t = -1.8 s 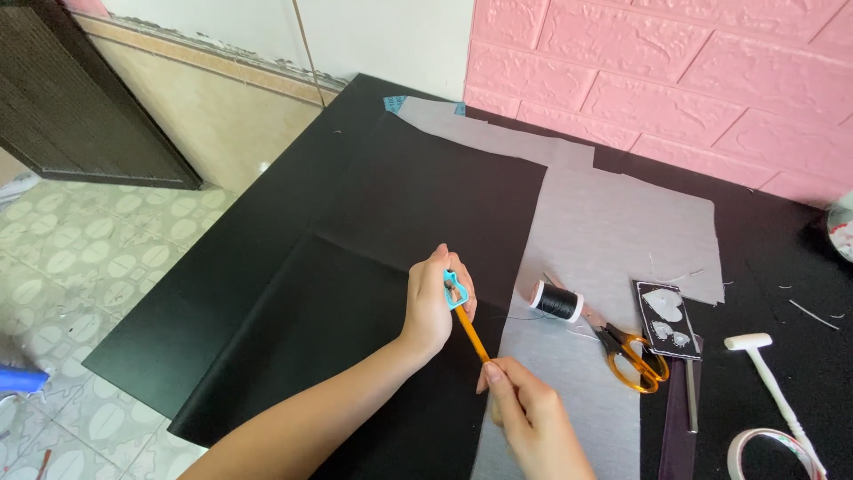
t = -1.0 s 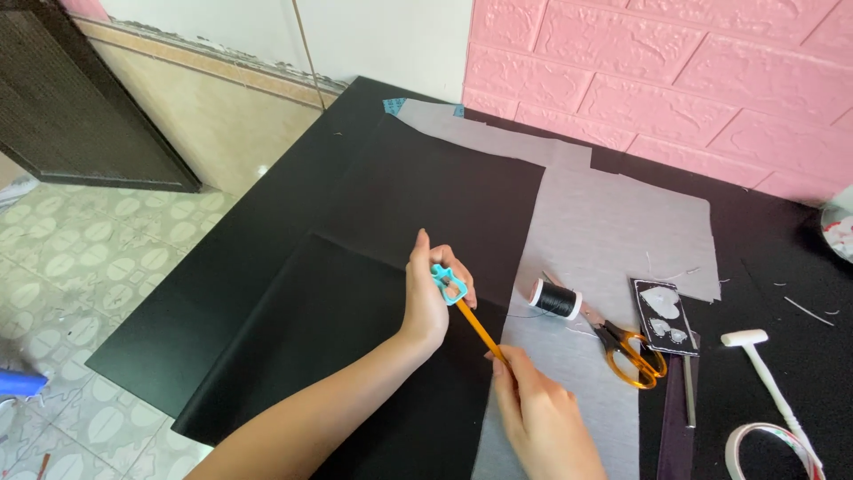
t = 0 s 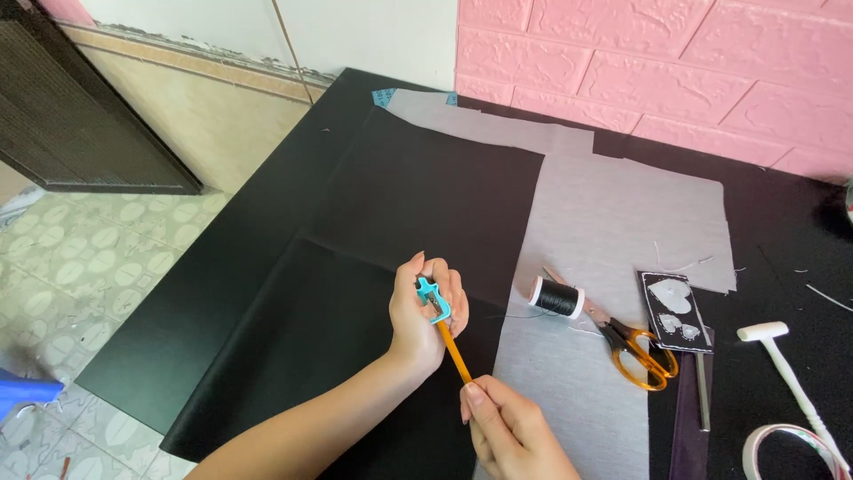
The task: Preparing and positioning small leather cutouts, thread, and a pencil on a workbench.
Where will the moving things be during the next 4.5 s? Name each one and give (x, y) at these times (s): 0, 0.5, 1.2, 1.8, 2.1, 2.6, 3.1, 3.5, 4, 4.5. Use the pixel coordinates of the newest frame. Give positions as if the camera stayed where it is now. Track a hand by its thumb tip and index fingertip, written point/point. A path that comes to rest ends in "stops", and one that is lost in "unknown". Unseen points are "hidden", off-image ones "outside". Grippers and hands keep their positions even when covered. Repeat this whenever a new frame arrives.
orange pencil: (465, 376) (470, 374) (465, 378) (484, 352) (465, 365) (472, 359) (489, 339) (486, 344) (483, 347) (490, 346)
turquoise guitar-shaped pencil sharpener: (433, 300) (436, 297) (432, 303) (419, 286) (419, 290) (430, 289) stops
left hand: (428, 257)/(445, 305) (428, 258)/(442, 301) (428, 262)/(443, 309) (401, 256)/(423, 289) (412, 255)/(427, 297) (420, 258)/(432, 293) (407, 255)/(431, 283) stops
right hand: (468, 388)/(463, 419) (479, 377)/(460, 406) (464, 386)/(470, 423) (488, 381)/(502, 361) (472, 390)/(462, 397) (484, 369)/(460, 390) (505, 368)/(500, 332) (494, 374)/(496, 343) (490, 374)/(493, 343) (496, 370)/(502, 332)

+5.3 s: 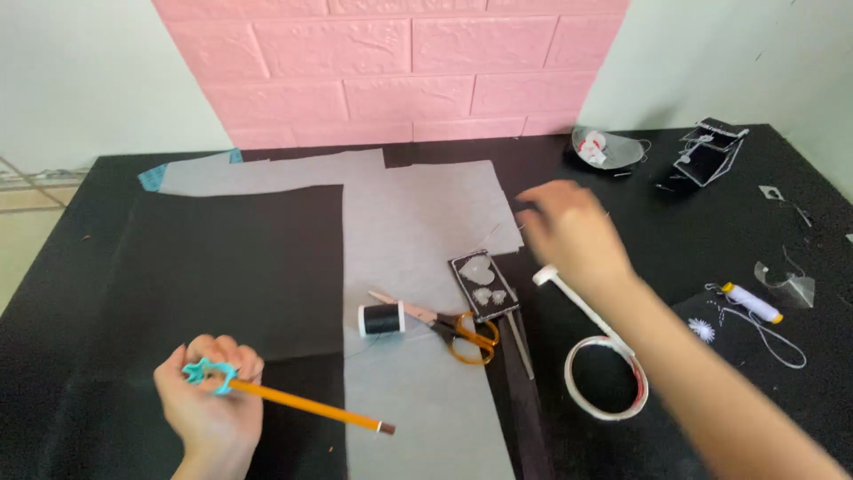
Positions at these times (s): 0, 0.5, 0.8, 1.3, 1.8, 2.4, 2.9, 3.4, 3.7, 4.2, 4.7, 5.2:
orange pencil: (307, 405) (257, 401) (231, 398) (304, 405) (297, 409) outside outside outside outside outside outside outside
turquoise guitar-shaped pencil sharpener: (211, 375) (200, 380) (198, 384) (207, 372) (187, 372) (269, 429) outside outside outside outside outside outside
small grey bowl of scraps: (608, 149) (608, 149) (606, 161) (583, 196) (422, 442) outside stops
left hand: (185, 347)/(216, 371) (178, 358)/(210, 372) (176, 356)/(204, 375) (182, 344)/(214, 370) (168, 344)/(190, 371) (244, 387)/(270, 431) (279, 462)/outside (309, 468)/outside outside (302, 472)/outside (319, 461)/outside (294, 471)/outside
right hand: (529, 220)/(527, 200) (633, 179)/(631, 174) (631, 187)/(632, 187) (628, 230)/(627, 222) outside/(487, 468) outside outside outside outside outside outside outside

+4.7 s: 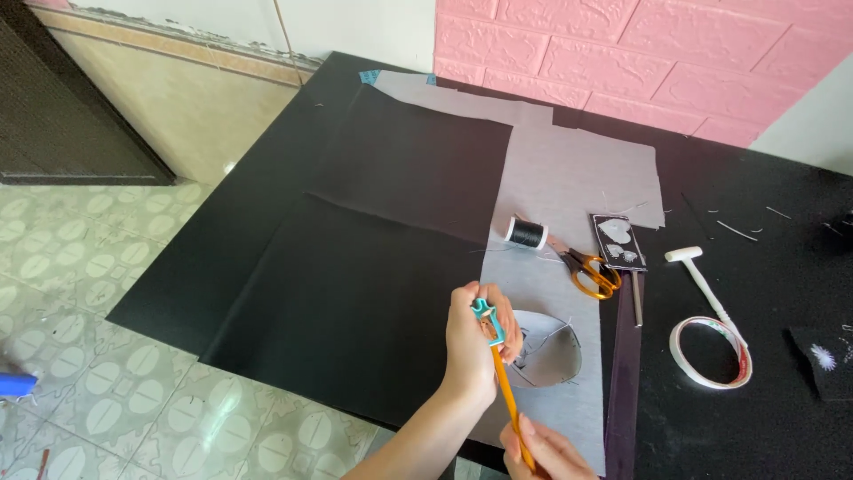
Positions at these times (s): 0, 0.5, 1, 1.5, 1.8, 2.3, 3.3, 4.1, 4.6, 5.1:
orange pencil: (510, 401) (534, 387) (521, 395) (519, 400) (525, 402) (537, 398) (530, 400) (541, 422) (547, 423) (553, 421)
turquoise guitar-shaped pencil sharpener: (488, 323) (481, 322) (492, 322) (503, 325) (504, 325) (503, 317) (522, 316) (516, 345) (527, 343) (534, 341)
left hand: (482, 290)/(496, 330) (460, 291)/(493, 322) (483, 288)/(503, 329) (507, 293)/(515, 335) (501, 300)/(510, 333) (487, 286)/(514, 325) (507, 266)/(552, 313) (517, 283)/(521, 276) (508, 270)/(492, 313) (394, 295)/(394, 269)
right hand: (521, 415)/(511, 452) (544, 405)/(547, 390) (522, 412)/(519, 437) (528, 413)/(523, 451) (527, 409)/(510, 442) (541, 431)/(536, 402) (530, 434)/(519, 402) (551, 452)/(523, 432) (570, 454)/(524, 432) unknown

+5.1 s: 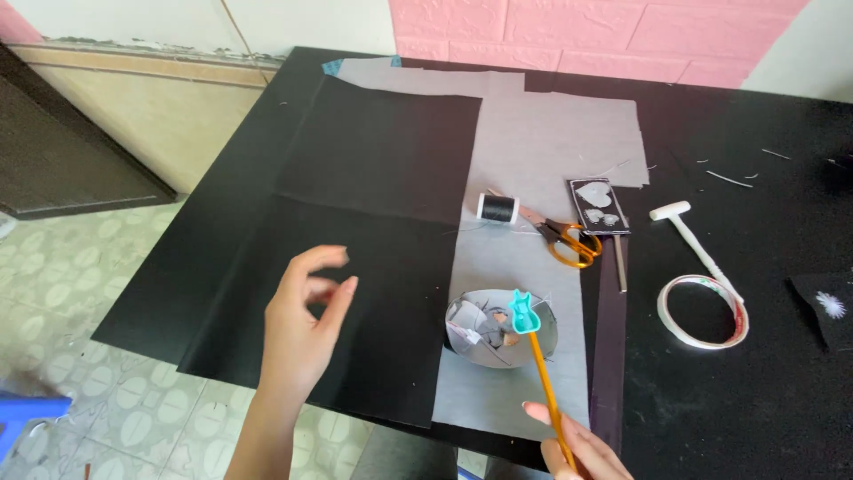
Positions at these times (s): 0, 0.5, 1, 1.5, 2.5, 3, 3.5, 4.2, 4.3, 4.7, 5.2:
orange pencil: (545, 393) (552, 390) (554, 389) (547, 395) (527, 392) (518, 396) (509, 397) (513, 386) (509, 390) (500, 386) (503, 387)
turquoise guitar-shaped pencil sharpener: (521, 314) (528, 312) (531, 312) (521, 317) (500, 314) (503, 313) (501, 312) (496, 309) (494, 313) (496, 311) (508, 310)
left hand: (352, 283)/(348, 257) (412, 310)/(428, 276) (445, 289)/(448, 288) (487, 292)/(498, 285) (493, 300)/(512, 295) (500, 298)/(514, 299) (498, 297)/(513, 300) (500, 294)/(509, 309) (497, 295)/(506, 309) (503, 291)/(508, 318) (517, 288)/(517, 317)

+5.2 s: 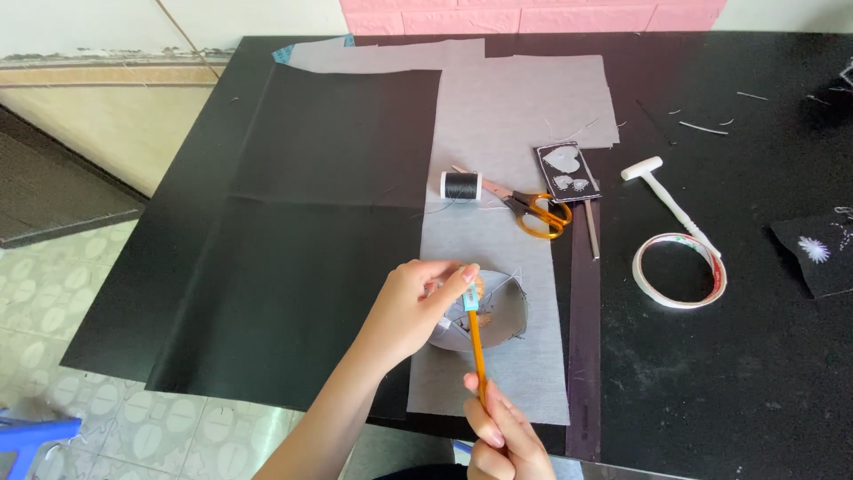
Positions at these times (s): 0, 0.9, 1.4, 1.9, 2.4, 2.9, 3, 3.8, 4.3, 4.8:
orange pencil: (480, 369) (493, 368) (485, 372) (485, 374) (486, 360) (500, 360) (495, 363) (479, 366) (486, 371) (492, 374)
left hand: (475, 269)/(483, 298) (482, 275)/(488, 285) (480, 274)/(486, 306) (481, 275)/(482, 311) (476, 262)/(487, 283) (474, 269)/(482, 276) (473, 269)/(480, 282) (474, 272)/(480, 297) (485, 274)/(486, 307) (496, 272)/(482, 312)
right hand: (495, 392)/(466, 377) (497, 378)/(470, 360) (497, 381)/(465, 370) (496, 385)/(488, 374) (481, 375)/(457, 349) (494, 373)/(485, 346) (494, 372)/(475, 348) (487, 376)/(455, 356) (499, 387)/(475, 362) (500, 386)/(492, 366)

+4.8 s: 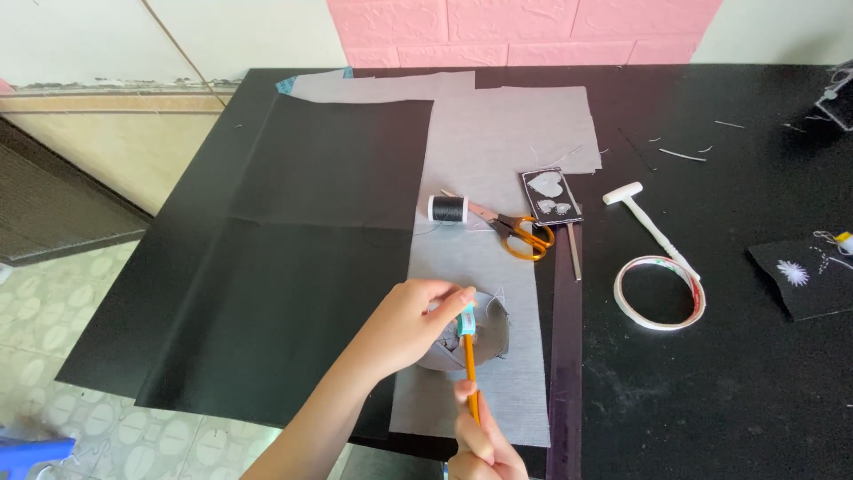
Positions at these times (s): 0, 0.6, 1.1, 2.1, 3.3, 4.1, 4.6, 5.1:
turquoise guitar-shaped pencil sharpener: (467, 316) (465, 317) (486, 325) stops
left hand: (473, 291)/(461, 330) (474, 296)/(472, 323) (445, 294)/(464, 274) (438, 299)/(446, 296) (441, 299)/(445, 291) (439, 288)/(455, 280) (439, 287)/(453, 267) (417, 304)/(429, 298)
right hand: (481, 405)/(473, 385) (477, 408)/(463, 394) (498, 413)/(476, 403) (496, 412)/(471, 401) (496, 409)/(470, 398) (495, 411)/(465, 400) (496, 412)/(467, 404) (486, 412)/(455, 401)

